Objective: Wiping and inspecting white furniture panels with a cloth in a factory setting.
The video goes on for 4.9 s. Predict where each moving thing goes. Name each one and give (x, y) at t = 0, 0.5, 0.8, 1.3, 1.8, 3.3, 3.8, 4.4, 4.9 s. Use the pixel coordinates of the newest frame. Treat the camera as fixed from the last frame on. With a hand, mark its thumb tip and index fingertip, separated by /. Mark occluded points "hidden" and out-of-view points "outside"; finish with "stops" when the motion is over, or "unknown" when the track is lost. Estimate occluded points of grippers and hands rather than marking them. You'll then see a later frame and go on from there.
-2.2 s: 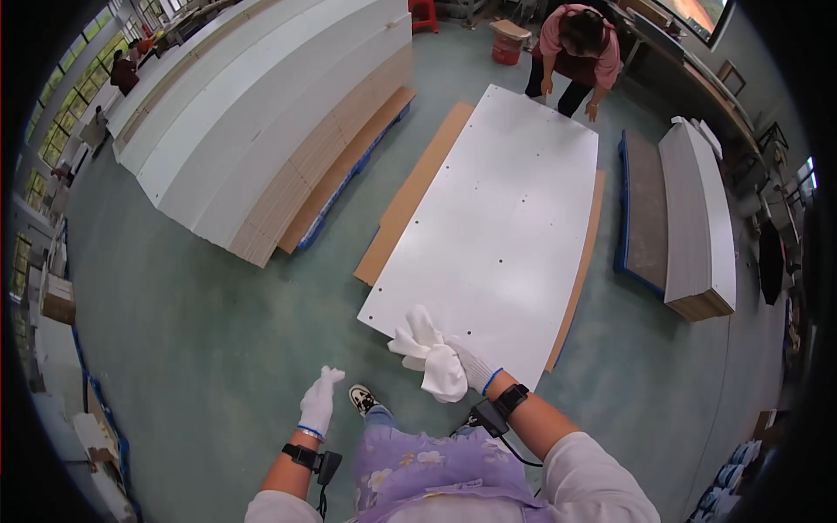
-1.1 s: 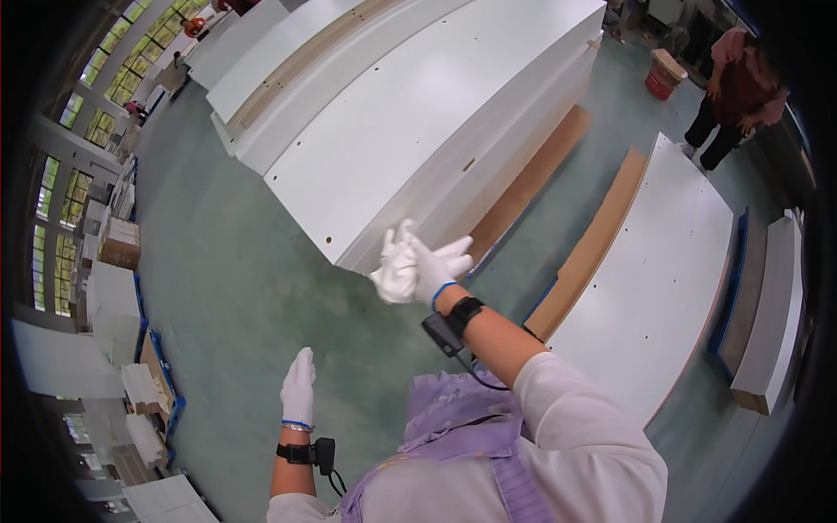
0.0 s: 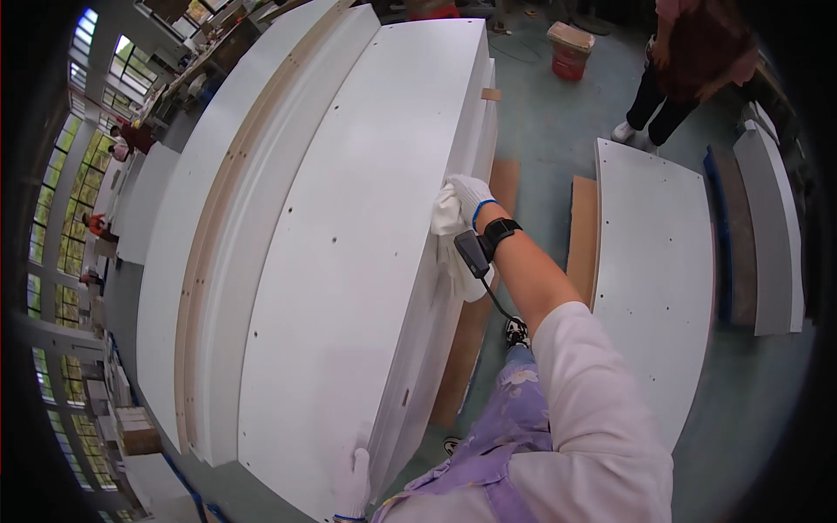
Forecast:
white cloth: (450, 229) (404, 336) (456, 275) (468, 285) (471, 281) (466, 285) (478, 288) (488, 289) (464, 289)
left hand: (361, 449)/(353, 435) (408, 288)/(379, 262) (407, 256)/(387, 219) (404, 245)/(383, 215) (404, 229)/(381, 200) (399, 223)/(375, 196) (405, 226)/(382, 197) (397, 227)/(375, 199) (397, 228)/(374, 199)
right hand: (448, 194)/(445, 193) (416, 317)/(416, 313) (467, 243)/(456, 252) (481, 257)/(467, 264) (503, 283)/(494, 268) (477, 291)/(487, 285) (498, 288)/(505, 279) (500, 275)/(515, 278) (479, 291)/(495, 285)

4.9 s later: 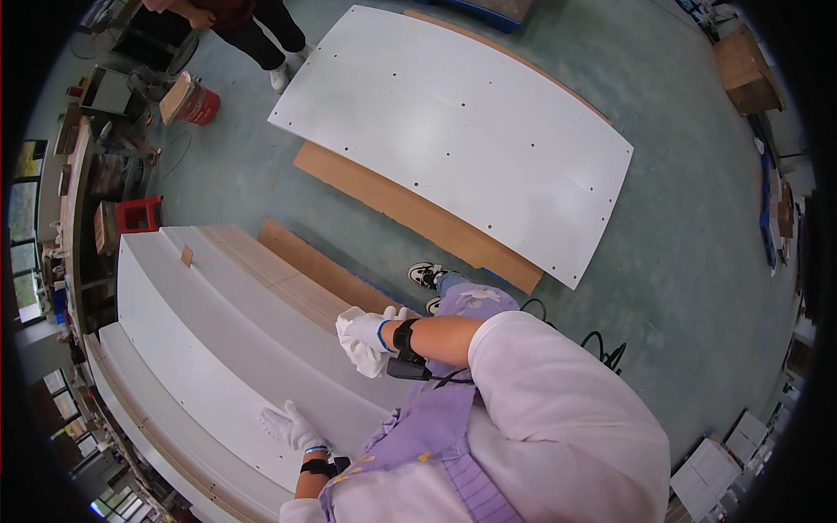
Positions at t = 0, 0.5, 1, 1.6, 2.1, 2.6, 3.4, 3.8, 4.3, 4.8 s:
white cloth: (360, 344) (363, 337) (355, 338) (359, 332) (358, 327) (367, 334) (360, 354) (275, 284) (271, 267) (221, 248)
left hand: (286, 399)/(260, 406) (286, 396)/(259, 402) (284, 397)/(259, 404) (282, 395)/(257, 403) (283, 392)/(256, 400) (294, 386)/(268, 393) (328, 363)/(308, 364) (350, 369)/(328, 374) (362, 367)/(339, 375) (352, 361)/(331, 369)
right hand: (367, 328)/(366, 314) (360, 326)/(362, 311) (357, 314)/(371, 314) (357, 309)/(371, 306) (350, 307)/(365, 302) (359, 323)/(366, 325) (336, 350)/(341, 353) (266, 279)/(263, 280) (259, 272)/(268, 273) (226, 290)/(225, 292)

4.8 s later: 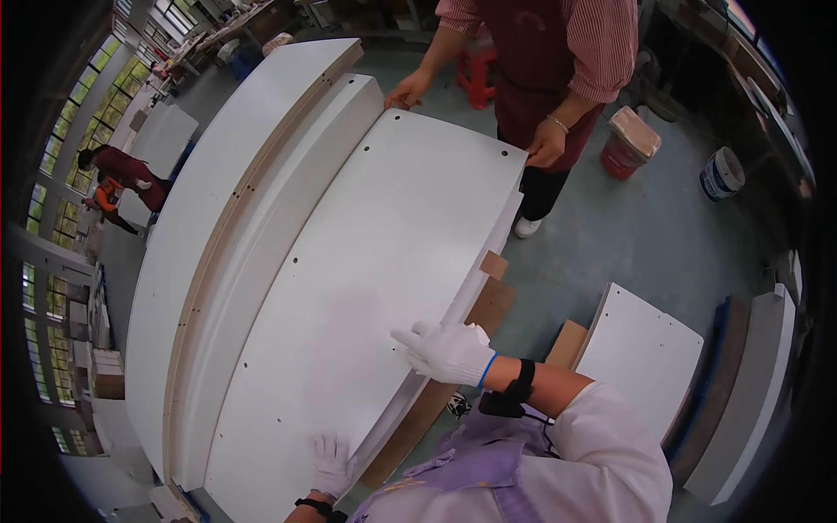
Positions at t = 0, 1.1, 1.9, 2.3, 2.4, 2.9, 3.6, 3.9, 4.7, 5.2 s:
white cloth: (473, 335) hidden outside outside outside outside outside outside outside outside
white panel with drilled holes: (360, 294) (294, 421) (269, 455) (279, 486) (279, 490) (308, 502) outside outside outside outside
left hand: (357, 460)/(343, 440) (256, 507)/(249, 510) (253, 519)/(251, 520) (252, 517)/(250, 509) (232, 495)/(224, 483) (239, 482)/(238, 470) outside outside outside outside
right hand: (416, 360)/(412, 341) (419, 469)/(422, 467) (325, 519)/(328, 520) outside outside outside outside outside outside outside

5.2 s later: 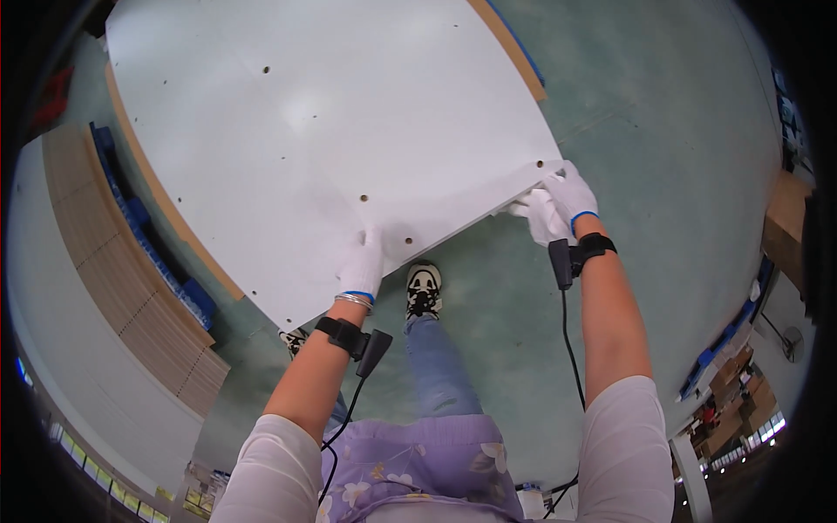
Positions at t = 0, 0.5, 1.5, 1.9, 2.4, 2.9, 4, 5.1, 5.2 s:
white cloth: (539, 216) (535, 229) (203, 442) (185, 468) (162, 469) (138, 456) (93, 391) hidden hidden
white panel with drilled holes: (373, 72) (340, 68) hidden hidden hidden hidden hidden hidden hidden
white panel with drilled holes: (129, 506) (129, 506) (129, 506) (129, 506) (101, 478) (88, 446) (80, 425) (98, 415) (98, 415)
left hand: (378, 226)/(364, 237) (355, 253)/(348, 252) (188, 492)/(191, 490) (170, 481)/(173, 471) (178, 479)/(183, 476) (186, 477)/(194, 476) (185, 481)/(192, 482) (209, 499)/(213, 495) (232, 512)/(236, 505)
right hand: (548, 177)/(560, 167) (545, 228)/(552, 228) (183, 433)/(194, 432) (168, 468)/(176, 455) (150, 465)/(158, 458) (125, 448)/(133, 448) (77, 385)/(84, 381) unknown

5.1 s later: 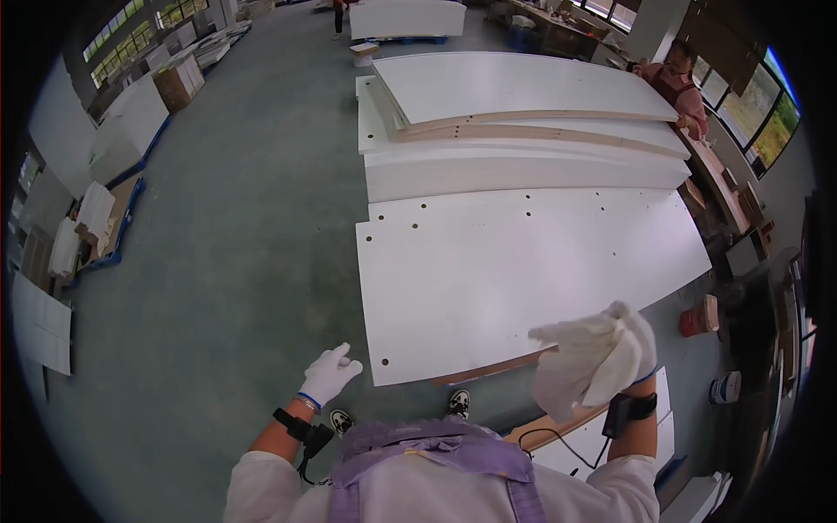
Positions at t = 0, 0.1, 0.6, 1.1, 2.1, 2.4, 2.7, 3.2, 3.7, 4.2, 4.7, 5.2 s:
white cloth: (588, 360) (602, 316) (477, 276) (484, 283) (341, 75) (357, 61) (396, 54) (499, 56) (551, 61) (576, 69) (609, 79) (616, 92)
left hand: (357, 366)/(346, 350) (313, 364)/(303, 346) (207, 265)/(208, 255) (233, 146)/(236, 148) (311, 77)/(335, 57) (356, 64)/(367, 53) (391, 63)/(407, 43) (502, 56)/(509, 47) (555, 60)/(559, 54) (579, 67)/(582, 62) (613, 73)/(615, 75) (622, 88)/(625, 89)
right hand: (598, 336)/(598, 330) (660, 264)/(638, 251) (514, 232)/(520, 244) (503, 257)/(522, 269) (324, 87)/(343, 95) (377, 50)/(390, 53) (405, 80)/(427, 78) (389, 95)/(416, 90) (383, 72)/(398, 66) (457, 59)/(465, 64) (455, 86)/(464, 83) (453, 93)/(463, 91)

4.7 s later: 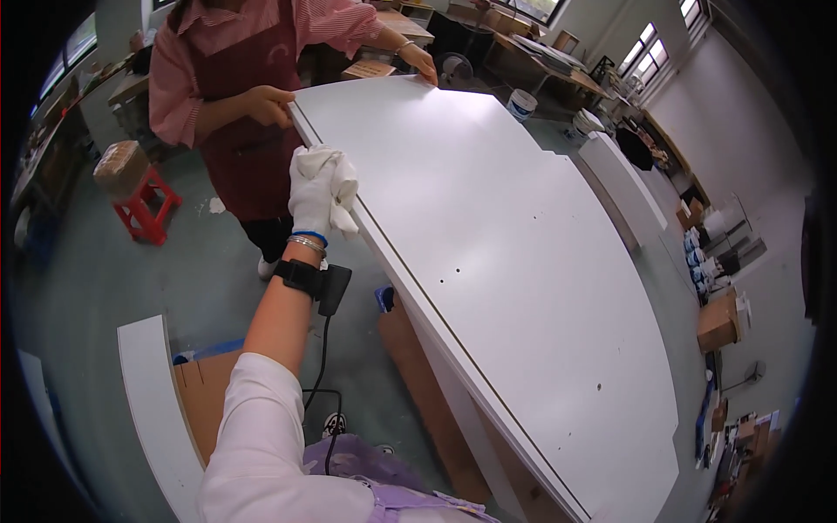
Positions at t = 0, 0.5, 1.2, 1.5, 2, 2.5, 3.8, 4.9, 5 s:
white cloth: (332, 183) (358, 178) (390, 181) (417, 173) (393, 110) (420, 157) (497, 368) (561, 507) (565, 502)
left hand: (331, 159)/(307, 148) (359, 156)/(345, 144) (391, 161)/(370, 144) (417, 159)/(390, 138) (392, 97)/(372, 87) (428, 155)/(413, 137) (499, 339)/(495, 323) (571, 498)/(568, 476) (573, 493)/(572, 472)
right hand: outside/(603, 509) outside/(586, 510) outside/(586, 516) (546, 512)/(574, 502) (524, 427)/(569, 398) (548, 445)/(590, 417) (559, 492)/(590, 449) outside/(627, 518) outside/(630, 519)

